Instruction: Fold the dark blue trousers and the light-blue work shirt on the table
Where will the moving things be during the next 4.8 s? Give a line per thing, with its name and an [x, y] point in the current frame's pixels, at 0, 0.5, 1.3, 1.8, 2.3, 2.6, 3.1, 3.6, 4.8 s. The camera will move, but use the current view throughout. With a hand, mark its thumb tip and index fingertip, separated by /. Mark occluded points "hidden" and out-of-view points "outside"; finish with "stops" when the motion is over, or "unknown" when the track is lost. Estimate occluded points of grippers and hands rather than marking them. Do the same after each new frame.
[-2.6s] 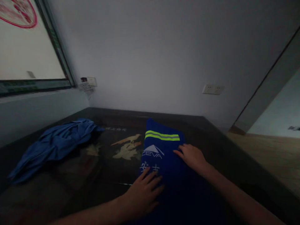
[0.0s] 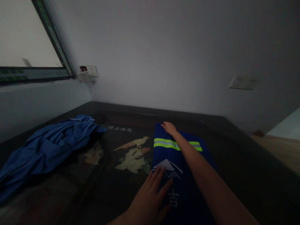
dark blue garment with reflective stripe: [180, 178] [182, 183] [177, 211] stops
left hand: [164, 206]/[173, 180] [165, 206]/[174, 181] [166, 224]/[179, 192] outside/[189, 212] outside/[189, 213] [171, 215]/[181, 197] [169, 165]/[166, 151] [169, 167]/[168, 153] [173, 146]/[174, 141]
right hand: [161, 125]/[163, 127] [155, 126]/[157, 122] [151, 134]/[155, 130] [147, 151]/[150, 142] [149, 151]/[149, 141] [162, 147]/[162, 138] [194, 172]/[196, 156] [197, 176]/[196, 159] [201, 147]/[198, 139]

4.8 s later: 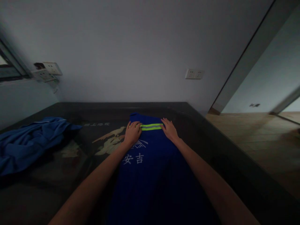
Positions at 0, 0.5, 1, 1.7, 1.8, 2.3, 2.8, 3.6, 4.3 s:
dark blue garment with reflective stripe: [152, 172] [152, 172] [152, 172] [152, 172] [152, 172] [152, 172] [152, 172] [152, 172] [146, 173]
left hand: [141, 127]/[143, 124] [145, 171]/[152, 158] [144, 170]/[151, 159] [138, 210]/[150, 194] [138, 210]/[149, 194] outside [144, 173]/[147, 158] [139, 147]/[142, 140] outside
right hand: [161, 124]/[161, 120] [160, 187]/[155, 164] [163, 189]/[156, 168] [168, 209]/[159, 186] [169, 210]/[159, 186] outside [158, 186]/[157, 166] [154, 160]/[153, 146] outside

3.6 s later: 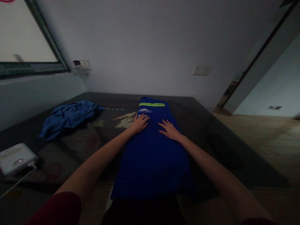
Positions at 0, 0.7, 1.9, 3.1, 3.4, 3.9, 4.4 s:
dark blue garment with reflective stripe: [152, 147] [152, 143] [156, 139] [161, 152] stops
left hand: [147, 122]/[150, 118] [187, 199]/[194, 186] [190, 162]/[191, 162] [181, 144]/[187, 140] [181, 138]/[185, 132] [146, 168]/[158, 159] [122, 180]/[142, 176]
right hand: [159, 131]/[158, 123] [199, 185]/[192, 179] [193, 180]/[186, 176] [194, 183]/[186, 179] [197, 186]/[187, 181] [199, 186]/[186, 179] [187, 177]/[175, 177]

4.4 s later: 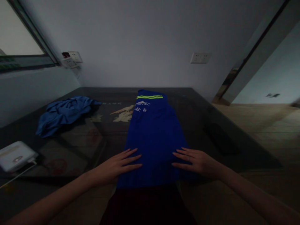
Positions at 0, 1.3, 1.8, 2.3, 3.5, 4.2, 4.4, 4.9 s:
dark blue garment with reflective stripe: [155, 137] [155, 137] [161, 133] [170, 128] [155, 134] stops
left hand: [123, 170]/[142, 166] [107, 163]/[116, 161] unknown
right hand: [186, 165]/[173, 165] [203, 171]/[192, 163] unknown

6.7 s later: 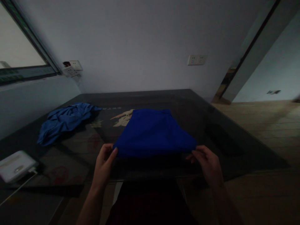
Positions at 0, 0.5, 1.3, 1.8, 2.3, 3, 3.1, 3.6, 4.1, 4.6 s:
dark blue garment with reflective stripe: [154, 134] [155, 139] [156, 143] [156, 144] [157, 139] [151, 140] stops
left hand: [117, 149]/[115, 150] [126, 155]/[121, 147] [127, 151]/[124, 142] [127, 148]/[126, 140] [158, 168]/[164, 154] [160, 168]/[165, 153] [156, 163]/[160, 149] [144, 154]/[148, 142] [140, 156]/[144, 145] [141, 161]/[144, 148]
right hand: [192, 149]/[193, 151] [186, 155]/[192, 160] [187, 152]/[189, 147] [197, 139]/[197, 134] [167, 113]/[171, 114] [168, 108]/[170, 106] [166, 109]/[166, 107] [166, 148]/[164, 137] [159, 136]/[159, 131] [134, 113]/[136, 112]

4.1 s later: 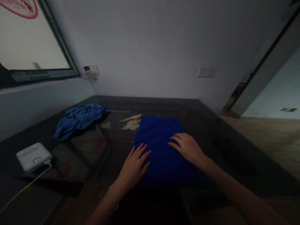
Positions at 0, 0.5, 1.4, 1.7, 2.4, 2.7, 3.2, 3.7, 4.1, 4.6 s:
left hand: [148, 161]/[152, 151] [149, 166]/[152, 154] [154, 174]/[156, 159] [146, 169]/[151, 157] [153, 167]/[155, 153] [153, 167]/[154, 153] [197, 190]/[201, 170] [198, 190]/[201, 173] [210, 195]/[210, 176] [199, 184]/[207, 178]
right hand: [168, 143]/[168, 138] [143, 117]/[145, 117] [144, 117]/[144, 116] [144, 112]/[145, 111] [142, 123]/[142, 119] [143, 118]/[144, 116] [164, 125]/[164, 121] [164, 124]/[164, 121] [165, 128]/[167, 123] [171, 126]/[171, 122]

